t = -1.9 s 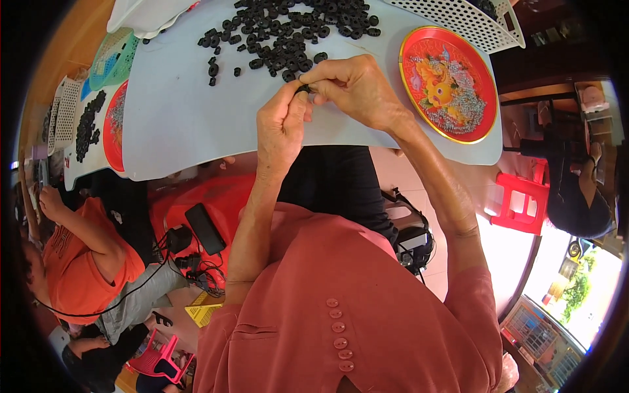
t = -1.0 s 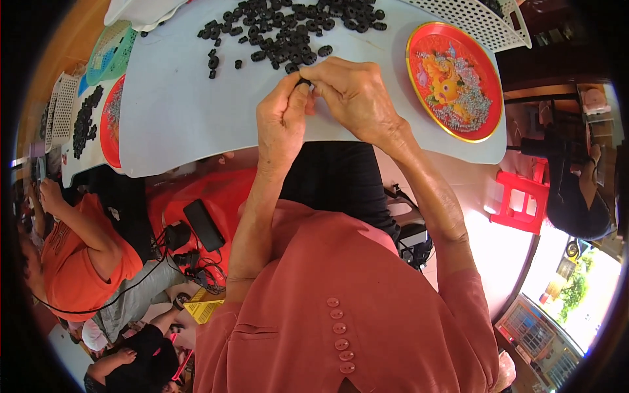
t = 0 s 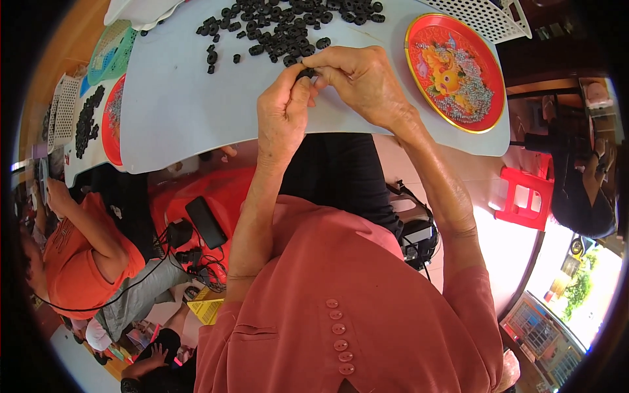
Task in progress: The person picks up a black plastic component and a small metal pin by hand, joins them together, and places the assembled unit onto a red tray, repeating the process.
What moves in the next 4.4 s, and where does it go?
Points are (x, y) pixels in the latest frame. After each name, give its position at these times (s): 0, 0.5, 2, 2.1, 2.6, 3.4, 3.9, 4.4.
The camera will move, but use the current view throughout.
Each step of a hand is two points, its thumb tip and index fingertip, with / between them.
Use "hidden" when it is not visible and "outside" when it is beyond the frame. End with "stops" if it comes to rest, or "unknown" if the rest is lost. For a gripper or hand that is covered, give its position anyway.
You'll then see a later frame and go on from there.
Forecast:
black oval plastic component: (306, 73) (304, 71) (304, 71) (305, 72) (303, 69) (324, 60) (325, 57) (310, 66)
left hand: (303, 80)/(311, 66) (302, 76)/(307, 64) (304, 78)/(310, 67) (304, 78)/(310, 68) (304, 75)/(310, 65) (319, 71)/(319, 72) (321, 69)/(324, 71) (308, 76)/(313, 69)
right hand: (324, 69)/(310, 65) (319, 72)/(306, 60) (324, 67)/(311, 64) (324, 68)/(312, 65) (321, 65)/(309, 61) (335, 57)/(324, 53) (338, 55)/(327, 53) (323, 62)/(314, 59)

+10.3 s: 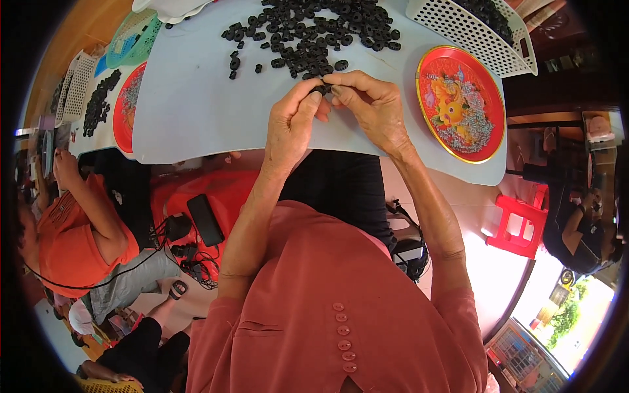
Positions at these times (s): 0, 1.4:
black oval plastic component: (319, 89) (291, 97)
small black plastic insert: (328, 87) (361, 90)
left hand: (317, 96)/(327, 85) (293, 104)/(299, 95)
right hand: (338, 88)/(326, 81) (368, 89)/(364, 85)

